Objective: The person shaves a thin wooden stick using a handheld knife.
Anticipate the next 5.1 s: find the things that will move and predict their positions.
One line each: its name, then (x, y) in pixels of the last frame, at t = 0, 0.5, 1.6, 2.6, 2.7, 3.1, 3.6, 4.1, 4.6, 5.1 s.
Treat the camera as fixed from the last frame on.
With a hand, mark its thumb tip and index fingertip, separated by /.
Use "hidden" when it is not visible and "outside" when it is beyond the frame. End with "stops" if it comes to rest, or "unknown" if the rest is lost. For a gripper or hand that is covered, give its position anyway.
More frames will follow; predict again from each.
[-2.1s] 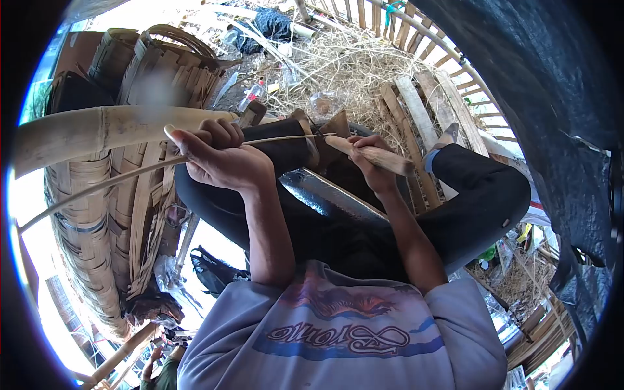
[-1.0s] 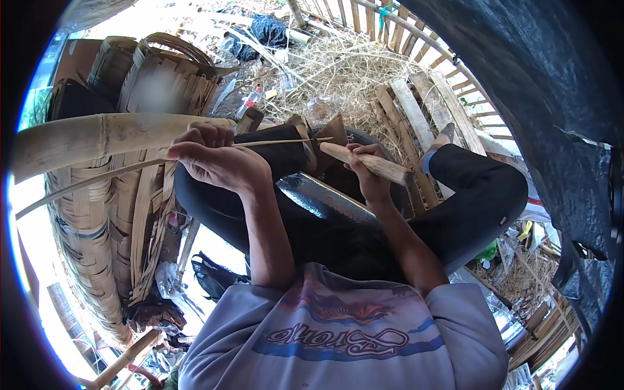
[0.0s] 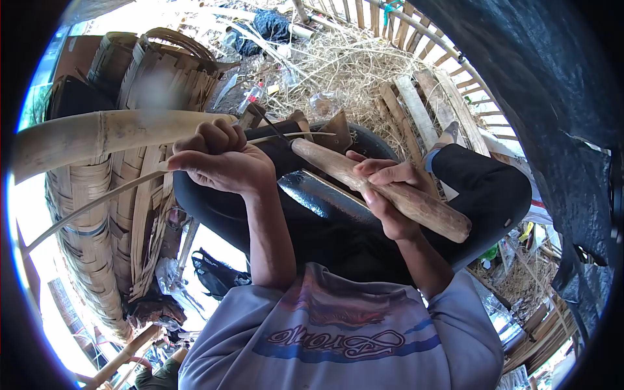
thin wooden stick: (175, 169) (181, 163) (175, 164) (181, 166) (180, 165) (175, 162) (167, 160) (172, 164) (254, 17) (222, 22)
wooden-handled knife: (356, 175) (359, 159) (364, 149) (370, 139) (364, 145) (371, 144) (366, 142) (370, 143) (379, 135) (425, 140)
right hand: (359, 173)/(367, 167) (351, 156)/(356, 152) (357, 143)/(361, 140) (365, 136)/(368, 134) (360, 141)/(363, 141) (365, 137)/(367, 137) (361, 136)/(364, 134) (363, 137)/(365, 136) (373, 128)/(380, 126) (434, 141)/(449, 135)

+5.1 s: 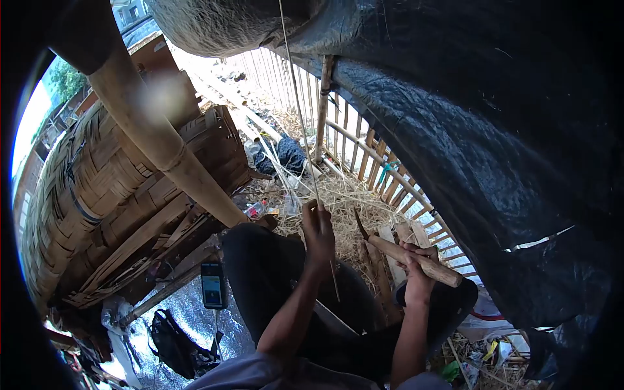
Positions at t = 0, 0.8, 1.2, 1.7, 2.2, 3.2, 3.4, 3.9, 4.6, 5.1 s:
thin wooden stick: (307, 151) (330, 182) (344, 178) (347, 197) (338, 203) (326, 179) (339, 175) (365, 128) (393, 134) (367, 132)
wooden-handled knife: (404, 255) (374, 281) (374, 279) (369, 271) (402, 262) (394, 265) (394, 260) (376, 229) (354, 241) (343, 256)
left hand: (321, 207)/(322, 205) (340, 209)/(342, 214) (351, 221)/(357, 227) (357, 251)/(360, 255) (343, 244)/(348, 250) (346, 244)/(351, 252) (350, 247)/(356, 256) (365, 254)/(369, 255) (383, 140)/(353, 105) (378, 141)/(377, 137)
right hand: (409, 255)/(418, 252) (354, 285)/(358, 282) (359, 278)/(359, 272) (353, 269)/(358, 263) (404, 248)/(409, 248) (382, 256)/(390, 255) (376, 257)/(383, 252) (357, 236)/(361, 228) (341, 247)/(348, 242) (333, 263)/(339, 254)

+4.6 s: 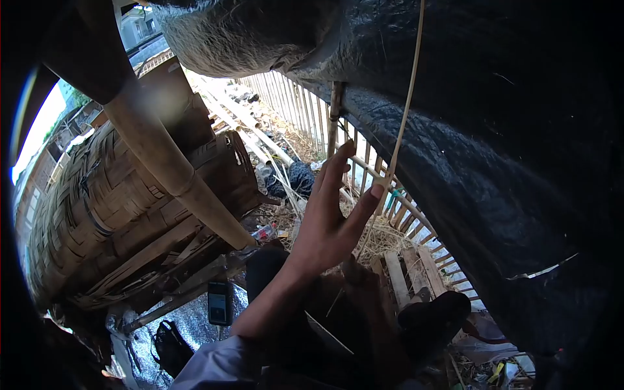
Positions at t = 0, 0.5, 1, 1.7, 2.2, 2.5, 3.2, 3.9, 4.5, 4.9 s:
thin wooden stick: (392, 168) (363, 169) (330, 162) (277, 152) (318, 177) (308, 195) (276, 210) (279, 237) (271, 236) (286, 229)
wooden-handled knife: (351, 270) (340, 284) (337, 287) (375, 276) (390, 279) (390, 280) (381, 277) (377, 274) (375, 284) (370, 287)
left hand: (367, 186)/(343, 150) (366, 184)/(368, 177) (335, 170)/(334, 169) (288, 154)/(288, 159) (325, 185)/(330, 185) (316, 200)/(317, 197) (277, 209)/(290, 228) (278, 213)/(276, 243) (292, 229)/(286, 252) (303, 221)/(296, 247)
right hand: (338, 276)/(346, 271) (330, 290)/(337, 282) (334, 296)/(338, 286) (355, 282)/(361, 278) (383, 268)/(386, 268) (385, 266)/(389, 267) (379, 267)/(384, 267) (377, 265)/(380, 265) (385, 295)/(394, 293) (377, 286)/(383, 284)

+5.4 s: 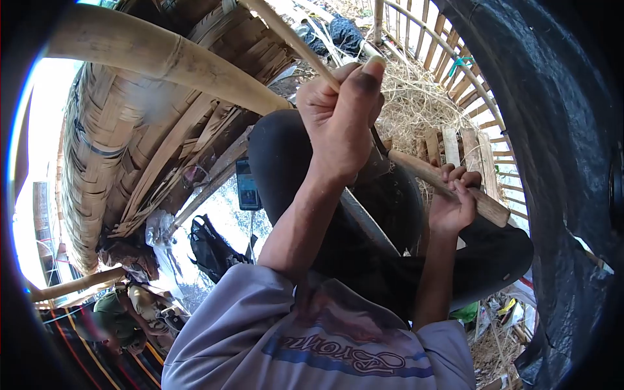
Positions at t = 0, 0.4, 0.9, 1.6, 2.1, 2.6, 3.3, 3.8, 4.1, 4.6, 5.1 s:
thin wooden stick: (330, 80) (331, 77) (335, 76) (292, 78) (289, 93) (283, 91) (260, 102) (327, 51) (324, 55) (298, 46) (269, 44)
wooden-handled knife: (434, 178) (418, 177) (414, 175) (415, 169) (422, 169) (415, 169) (409, 160) (390, 149) (390, 153) stops
smartphone: (248, 184) (248, 184) (248, 184) (248, 184) hidden hidden hidden hidden hidden (264, 235) hidden
left hand: (370, 64)/(358, 110) (358, 61)/(354, 103) (362, 60)/(355, 111) (332, 57)/(320, 108) (332, 76)/(325, 117) (313, 74)/(311, 121) (310, 71)/(306, 116) (209, 124)/(198, 103) (255, 187)/(228, 178) (276, 238)/(250, 223) (267, 236)/(245, 220)
right hand: (453, 184)/(459, 182) (429, 175)/(435, 173) (412, 170)/(420, 166) (420, 164)/(427, 164) (420, 163)/(427, 164) (407, 163)/(413, 164) (397, 156)/(403, 151) (369, 138)/(376, 153) (371, 139)/(378, 156) (370, 142)/(378, 157) (370, 146)/(376, 160)

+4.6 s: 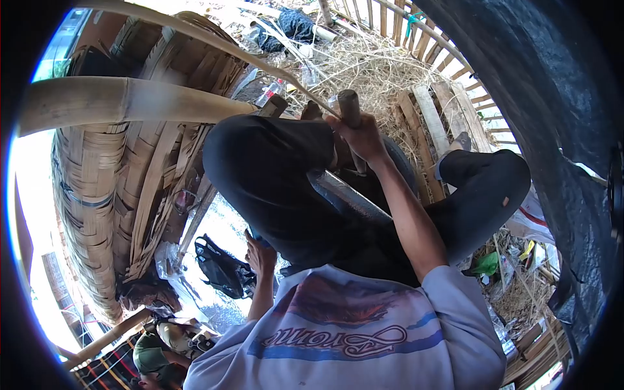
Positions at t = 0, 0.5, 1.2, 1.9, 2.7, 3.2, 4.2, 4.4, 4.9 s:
thin wooden stick: (234, 51) (207, 58) (192, 144) (176, 152) (181, 137) (178, 133) (176, 134) (177, 133) (172, 134)
wooden-handled knife: (353, 127) (355, 129) (403, 127) (379, 127) (383, 135) (389, 134) (387, 134) (385, 138) (388, 133)
left hand: (274, 238)/(246, 231) (262, 238)/(238, 229) (122, 144)/(179, 147) (117, 177)/(165, 154) (120, 154)/(173, 139) (116, 143)/(169, 134) stops
right hand: (329, 120)/(343, 133) (332, 124)/(344, 136) (383, 118)/(387, 117) (374, 120)/(378, 123) (381, 125)/(384, 127) (382, 126)/(384, 129) (377, 127)/(380, 130) (375, 129)/(378, 131) (382, 125)/(384, 128)

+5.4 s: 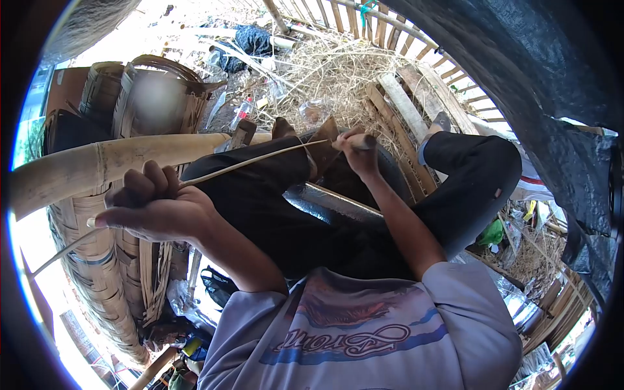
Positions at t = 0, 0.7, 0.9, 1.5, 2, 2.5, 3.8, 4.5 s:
thin wooden stick: (141, 205) (143, 204) (141, 203) (142, 204) (144, 204) (135, 197) (282, 87) (276, 89)
wooden-handled knife: (353, 143) (353, 145) (354, 142) (352, 142) (355, 137) (350, 135) (388, 131) (352, 160)
left hand: (97, 224)/(138, 204) (99, 224)/(137, 206) (100, 223)/(138, 206) (99, 222)/(139, 206) (101, 220)/(141, 203) (118, 193)/(161, 184) (292, 100)/(299, 98) (284, 99)/(295, 96)
right hand: (340, 138)/(343, 140) (341, 141)/(344, 144) (343, 137)/(345, 140) (341, 138)/(344, 139) (349, 131)/(353, 133) (346, 129)/(351, 130) (379, 114)/(388, 115) (331, 171)/(336, 166)

